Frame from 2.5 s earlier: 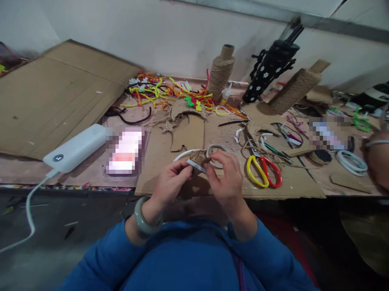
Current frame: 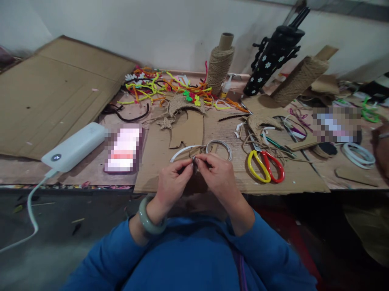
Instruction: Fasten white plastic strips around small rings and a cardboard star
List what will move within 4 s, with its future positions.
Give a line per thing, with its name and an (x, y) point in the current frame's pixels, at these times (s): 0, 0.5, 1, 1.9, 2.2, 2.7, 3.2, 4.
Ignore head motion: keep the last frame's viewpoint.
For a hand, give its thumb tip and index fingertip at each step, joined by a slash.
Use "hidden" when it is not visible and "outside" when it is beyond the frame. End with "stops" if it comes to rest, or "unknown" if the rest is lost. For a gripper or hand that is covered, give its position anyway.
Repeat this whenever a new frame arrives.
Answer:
right hand: (197, 159)/(191, 160) (198, 159)/(193, 161) (197, 159)/(191, 160) (196, 159)/(192, 161) (196, 160)/(191, 160) (199, 161)/(195, 157) (200, 162)/(201, 146) (199, 165)/(201, 150)

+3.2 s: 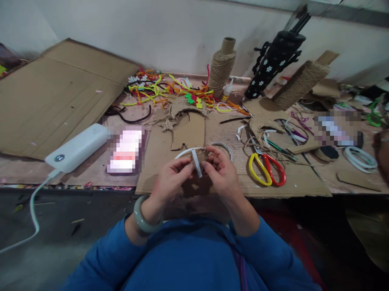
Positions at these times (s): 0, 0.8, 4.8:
small cardboard star with white strip: (198, 163) (194, 160) (218, 159)
left hand: (196, 164)/(198, 162) (193, 162)/(192, 163) (220, 164)/(219, 164)

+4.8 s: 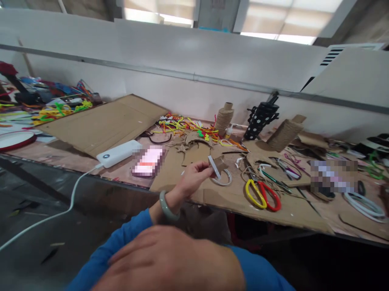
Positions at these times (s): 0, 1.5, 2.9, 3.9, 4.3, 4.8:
small cardboard star with white strip: (217, 167) (201, 168) (206, 172) (200, 170) stops
left hand: (218, 169)/(218, 171) (199, 169)/(200, 174) (205, 173)/(207, 168) (204, 171)/(200, 163) (205, 175)/(201, 163) (205, 175)/(200, 164)

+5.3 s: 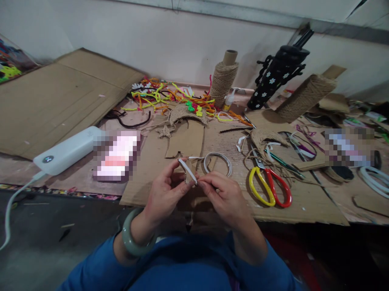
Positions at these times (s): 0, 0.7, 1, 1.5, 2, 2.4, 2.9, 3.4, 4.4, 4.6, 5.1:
left hand: (194, 180)/(188, 160) (193, 179)/(187, 159) (193, 179)/(187, 159) (193, 177)/(186, 158) (194, 180)/(188, 159) (195, 182)/(190, 159) (192, 180)/(189, 159) (196, 185)/(197, 164) (192, 184)/(192, 163) (191, 182)/(191, 161) (193, 185)/(194, 164)
right hand: (200, 182)/(193, 186) (200, 183)/(191, 185) (200, 182)/(193, 185) (201, 182)/(195, 184) (203, 183)/(200, 189) (204, 180)/(201, 184) (200, 186)/(194, 184) (205, 176)/(202, 183) (202, 183)/(196, 188) (203, 186)/(195, 185) (198, 183)/(193, 186)

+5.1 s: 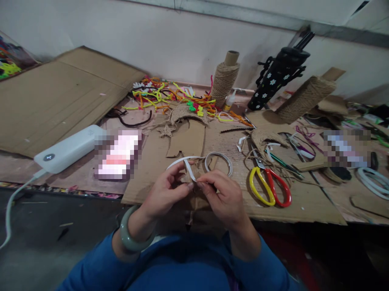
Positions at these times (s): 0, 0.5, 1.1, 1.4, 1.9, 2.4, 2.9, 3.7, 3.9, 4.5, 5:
small cardboard star with white strip: (189, 172) (186, 170) (190, 177) (199, 179) (202, 182) (195, 178) (193, 178) (197, 184) (198, 175) (186, 168) (186, 168)
left hand: (195, 184)/(195, 163) (191, 179)/(189, 160) (191, 183)/(193, 167) (200, 190)/(202, 188) (197, 184)/(193, 191) (196, 184)/(198, 184) (196, 185)/(196, 189) (195, 186)/(196, 190) (199, 187)/(198, 191) (192, 177)/(191, 189) (191, 176)/(193, 184)
right hand: (200, 182)/(195, 185) (198, 190)/(189, 184) (211, 188)/(203, 178) (207, 175)/(203, 175) (209, 178)/(212, 176) (209, 177)/(209, 177) (200, 178)/(200, 180) (205, 179)/(197, 166) (201, 173)/(200, 169) (199, 181)/(196, 185) (196, 179)/(194, 179)

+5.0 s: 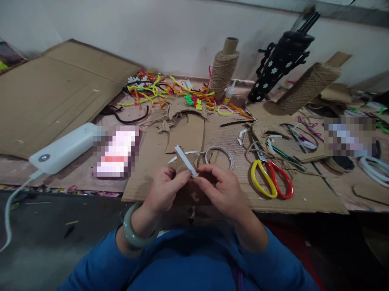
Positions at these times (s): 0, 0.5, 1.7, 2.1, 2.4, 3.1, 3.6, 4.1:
small cardboard star with white strip: (185, 163) (197, 167) (197, 186) (197, 185) (197, 184) (195, 172) (194, 167) (192, 167)
left hand: (192, 172)/(193, 180) (190, 175)/(191, 165) (197, 179)/(196, 179) (197, 179)/(194, 182) (197, 178)/(194, 181) (194, 173)/(203, 168) (193, 173)/(202, 160) (193, 171)/(201, 158)
right hand: (196, 175)/(195, 174) (207, 178)/(207, 179) (198, 175)/(193, 172) (198, 174)/(193, 172) (197, 174)/(192, 174) (202, 167)/(199, 165) (197, 165)/(195, 163) (196, 165)/(191, 164)

